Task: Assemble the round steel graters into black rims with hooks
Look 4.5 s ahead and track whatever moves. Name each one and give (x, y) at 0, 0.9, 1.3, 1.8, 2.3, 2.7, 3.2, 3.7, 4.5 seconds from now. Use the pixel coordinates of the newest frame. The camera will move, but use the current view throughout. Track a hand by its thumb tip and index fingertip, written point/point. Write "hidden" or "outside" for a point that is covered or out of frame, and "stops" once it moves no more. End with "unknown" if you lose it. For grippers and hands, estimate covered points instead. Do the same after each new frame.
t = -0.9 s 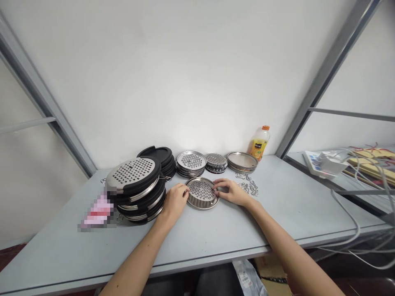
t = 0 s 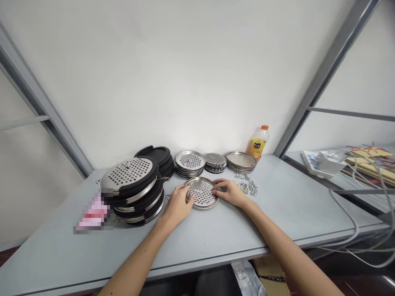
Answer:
round steel base tray: (202, 194) (206, 200) (207, 202) (209, 201) (209, 201) (208, 198) stops
small perforated steel grater disc: (202, 192) (205, 199) stops
left hand: (192, 195)/(192, 186) (193, 194)/(194, 190) (193, 194)/(190, 180) (196, 194)/(199, 189) (193, 194)/(195, 192) (197, 215)/(202, 204) (90, 212)/(81, 192) (103, 247)/(106, 232) (206, 210)/(198, 188)
right hand: (214, 191)/(212, 192) (214, 190)/(210, 190) (217, 180)/(214, 180) (230, 171)/(227, 180) (222, 177)/(223, 179) (214, 189)/(210, 184) (213, 187)/(211, 186) stops

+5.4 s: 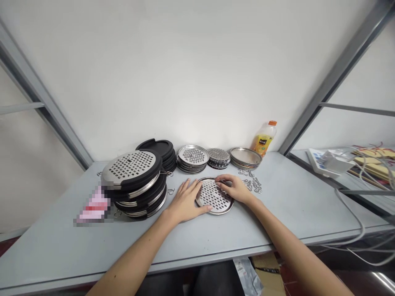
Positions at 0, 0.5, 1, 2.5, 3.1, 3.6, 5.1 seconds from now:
round steel base tray: (214, 197) (214, 196) (213, 196) (208, 197) stops
small perforated steel grater disc: (214, 197) (213, 196) (213, 196) (208, 197) stops
left hand: (211, 209)/(203, 182) (211, 208)/(204, 185) (211, 216)/(201, 181) (200, 195)/(198, 177) (204, 196)/(199, 180) (210, 207)/(200, 176) (213, 216)/(203, 178)
right hand: (218, 183)/(215, 182) (219, 184)/(215, 185) (217, 186)/(211, 183) (222, 185)/(216, 185) (207, 180)/(201, 179) (209, 180)/(204, 181) (208, 178)/(202, 173)

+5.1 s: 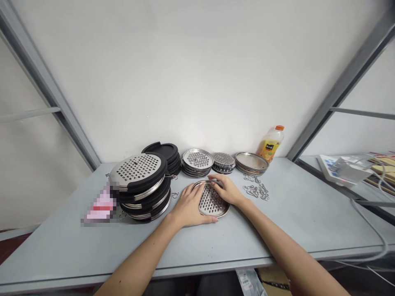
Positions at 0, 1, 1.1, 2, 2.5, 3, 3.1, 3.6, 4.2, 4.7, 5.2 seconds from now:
left hand: (217, 222)/(207, 182) (217, 223)/(208, 185) (216, 222)/(208, 185) (212, 215)/(204, 179) (214, 215)/(205, 180) (212, 216)/(207, 183) (211, 218)/(206, 184) (209, 220)/(204, 187) unknown
right hand: (213, 183)/(207, 177) (210, 184)/(207, 179) (210, 185)/(207, 181) (213, 183)/(208, 181) (216, 178)/(212, 178) (210, 182)/(206, 168) (208, 183)/(203, 169) (208, 182)/(204, 168) (214, 174)/(207, 172) (209, 173)/(206, 172) (201, 168)/(203, 167)

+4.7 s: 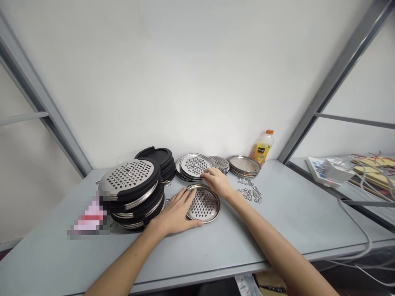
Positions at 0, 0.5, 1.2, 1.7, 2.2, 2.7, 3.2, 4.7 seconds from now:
round perforated steel grater lid: (196, 166) (192, 162) (191, 163) (191, 160) (202, 165) (219, 172) (210, 192) (208, 197)
left hand: (202, 224)/(196, 190) (203, 225)/(196, 193) (203, 226)/(193, 186) (202, 225)/(192, 185) (202, 218)/(190, 182) (197, 202)/(191, 174) (197, 212)/(193, 180) (202, 218)/(192, 185)
right hand: (203, 178)/(200, 178) (195, 173)/(197, 172) (193, 171)/(194, 171) (194, 166)/(194, 167) (215, 168)/(216, 169) (241, 170)/(231, 169) (224, 176)/(220, 171) (210, 184)/(208, 179)

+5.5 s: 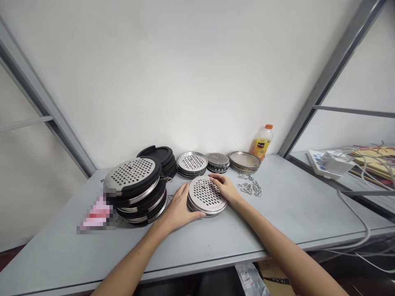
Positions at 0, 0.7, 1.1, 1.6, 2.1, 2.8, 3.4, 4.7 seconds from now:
round steel base tray: (206, 199) (205, 199) (206, 199) (205, 197) (206, 198) (201, 185) (201, 184) (207, 192)
round perforated steel grater lid: (207, 193) (204, 195) (206, 196) (205, 194) (206, 195) (201, 182) (200, 179) (207, 187)
left hand: (203, 214)/(194, 183) (202, 218)/(193, 192) (201, 217)/(191, 184) (202, 209)/(194, 186) (205, 214)/(197, 189) (192, 191)/(191, 187) (193, 191)/(192, 184) (193, 200)/(201, 186)
right hand: (210, 178)/(208, 177) (205, 184)/(203, 178) (207, 183)/(204, 178) (207, 185)/(202, 179) (206, 184)/(202, 180) (212, 187)/(208, 175) (209, 189)/(205, 173) (213, 190)/(206, 176)

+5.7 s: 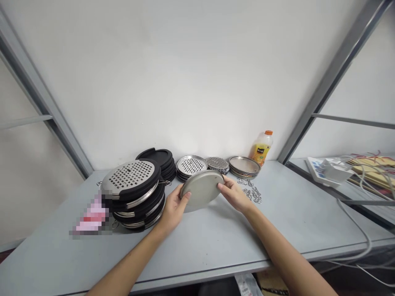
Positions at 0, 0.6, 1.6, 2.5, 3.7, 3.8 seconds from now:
round steel base tray: (201, 191) (203, 192) (207, 194) (205, 204) stops
round perforated steel grater lid: hidden (203, 186) hidden (205, 201) stops
left hand: (191, 191)/(193, 187) (192, 197)/(193, 182) (195, 195)/(196, 188) (203, 222)/(209, 210) (200, 205)/(196, 189) (200, 205)/(195, 190)
right hand: (218, 184)/(210, 178) (211, 195)/(207, 185) (219, 184)/(209, 184) (209, 195)/(202, 191) (204, 196)/(199, 183) (203, 197)/(198, 185)

